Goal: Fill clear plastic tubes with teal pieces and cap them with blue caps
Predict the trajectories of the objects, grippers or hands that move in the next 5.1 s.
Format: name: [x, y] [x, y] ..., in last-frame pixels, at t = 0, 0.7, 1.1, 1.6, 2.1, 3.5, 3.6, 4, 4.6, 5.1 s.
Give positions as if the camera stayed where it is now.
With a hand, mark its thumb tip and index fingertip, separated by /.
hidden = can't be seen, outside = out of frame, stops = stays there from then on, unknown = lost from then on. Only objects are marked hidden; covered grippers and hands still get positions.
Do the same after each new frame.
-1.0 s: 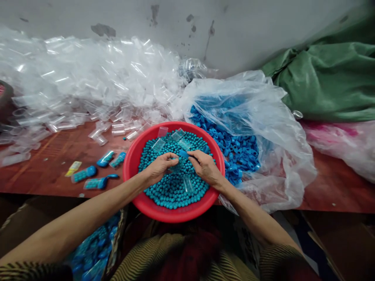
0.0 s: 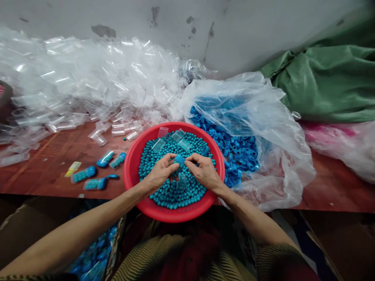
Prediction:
clear plastic tube: [176, 168] [175, 171] [175, 171] hidden hidden [119, 159] [117, 159] [112, 160] stops
blue plastic cap: [179, 160] [179, 164] [177, 164] [176, 162] hidden [123, 155] [122, 155] stops
clear plastic tube: [182, 182] [182, 182] [182, 182] [182, 182] [182, 182] [182, 182] [182, 182] [179, 184] [170, 169] [174, 177]
left hand: [183, 164]/[180, 159] [183, 169]/[183, 159] [181, 166]/[180, 159] [181, 166]/[181, 155] [182, 162]/[180, 158] [137, 160]/[132, 151] unknown
right hand: [186, 162]/[184, 165] [185, 169]/[182, 172] [187, 167]/[181, 159] [169, 186]/[172, 149] [169, 179]/[171, 147] [184, 171]/[179, 158] [185, 175]/[181, 166] [181, 191]/[180, 182] [180, 175]/[178, 176] [178, 180]/[176, 176]

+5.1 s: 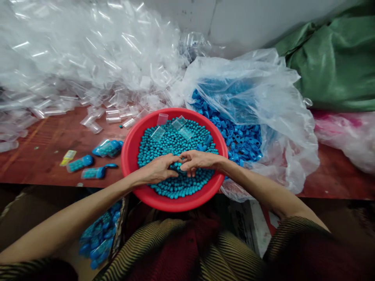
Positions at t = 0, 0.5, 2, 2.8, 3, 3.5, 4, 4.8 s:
clear plastic tube: [175, 167] [174, 166] [171, 162] [168, 161] [165, 161] [169, 159] hidden hidden
left hand: [177, 174]/[183, 165] [182, 165]/[179, 166] [177, 159]/[175, 151] [175, 159]/[175, 147] [172, 156]/[171, 149] [176, 159]/[174, 152] [179, 156]/[177, 147] unknown
right hand: [179, 170]/[176, 166] [181, 166]/[178, 164] [179, 154]/[173, 151] [177, 154]/[172, 157] [173, 158]/[168, 159] [178, 152]/[174, 139] [166, 173]/[169, 142] [173, 157]/[173, 152]

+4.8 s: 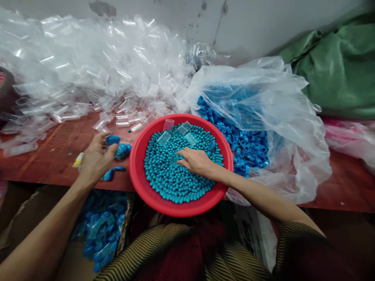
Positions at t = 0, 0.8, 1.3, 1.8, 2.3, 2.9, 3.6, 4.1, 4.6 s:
clear plastic tube: hidden hidden [169, 150] [177, 158] [188, 156] [181, 157] [180, 163] stops
blue plastic cap: [212, 147] [212, 147] hidden hidden hidden [203, 139] [188, 153] [188, 156] [187, 155]
right hand: [179, 162]/[178, 156] [178, 179]/[174, 177] [177, 149]/[170, 143] [206, 151]/[207, 149] [203, 152]/[203, 147] [200, 143]/[197, 135] [189, 157]/[185, 149] [190, 159]/[186, 153] [191, 158]/[189, 155]

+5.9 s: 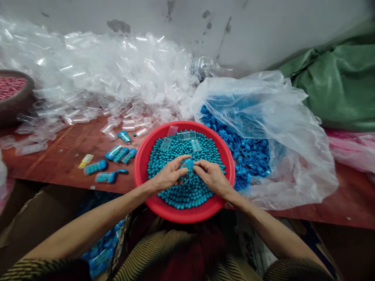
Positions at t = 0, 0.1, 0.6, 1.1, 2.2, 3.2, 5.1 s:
clear plastic tube: [185, 171] [186, 170] [187, 170] [185, 169] [182, 165] [127, 147] [78, 151]
blue plastic cap: [189, 164] [189, 162] [191, 163] [189, 162] [186, 158] [133, 143] [84, 146]
clear tube of teal pieces with blue cap: [106, 178] [106, 178] [106, 178] [106, 178] [106, 178] [106, 178] [98, 173]
left hand: [192, 168]/[193, 157] [192, 168]/[194, 159] [188, 167]/[193, 158] [189, 169]/[191, 156] [188, 166]/[186, 156] [124, 150]/[124, 139] [101, 173]/[107, 169]
right hand: [194, 167]/[190, 169] [194, 167]/[190, 170] [193, 168]/[189, 172] [193, 166]/[188, 170] [184, 161]/[181, 149] [171, 176]/[168, 152] [128, 132]/[131, 136]

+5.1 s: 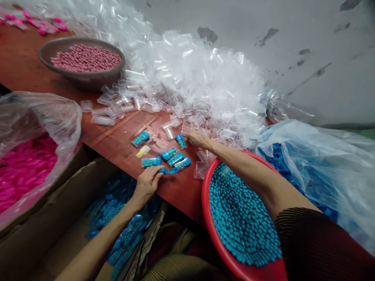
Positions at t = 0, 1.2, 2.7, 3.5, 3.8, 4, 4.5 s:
clear tube of teal pieces with blue cap: [159, 172] [272, 210] [231, 192] [185, 161] [177, 174] stops
clear plastic tube: [229, 169] [229, 169] [229, 169] [231, 188] [232, 196] [233, 201] [239, 205]
left hand: [162, 173]/[164, 169] [290, 223]/[269, 204] [252, 209]/[246, 195] [204, 169]/[202, 160] [240, 204]/[241, 196] [257, 219]/[257, 210] [281, 227]/[260, 218]
right hand: [188, 138]/[187, 141] [324, 224]/[312, 200] [246, 236]/[257, 200] [226, 208]/[223, 201] [244, 222]/[234, 208] [262, 215]/[251, 206] [269, 230]/[265, 220]

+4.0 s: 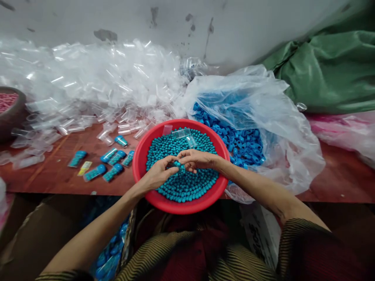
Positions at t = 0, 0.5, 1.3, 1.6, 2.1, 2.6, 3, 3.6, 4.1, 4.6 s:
blue plastic cap: hidden hidden hidden hidden [237, 126] [201, 149] [201, 149] [187, 157] [181, 155] [171, 154]
left hand: [178, 168]/[181, 162] [186, 163]/[182, 166] [182, 161]/[175, 161] [181, 162]/[175, 162] [180, 161]/[175, 161] [182, 162]/[176, 162] [180, 160]/[176, 161] stops
right hand: [178, 163]/[177, 161] [181, 171]/[183, 166] [216, 143]/[219, 131] [219, 142]/[220, 138] [227, 130]/[227, 125] [205, 149]/[202, 151] [205, 147]/[201, 148] [193, 157]/[193, 159] [189, 157]/[190, 154] [182, 157]/[175, 155]

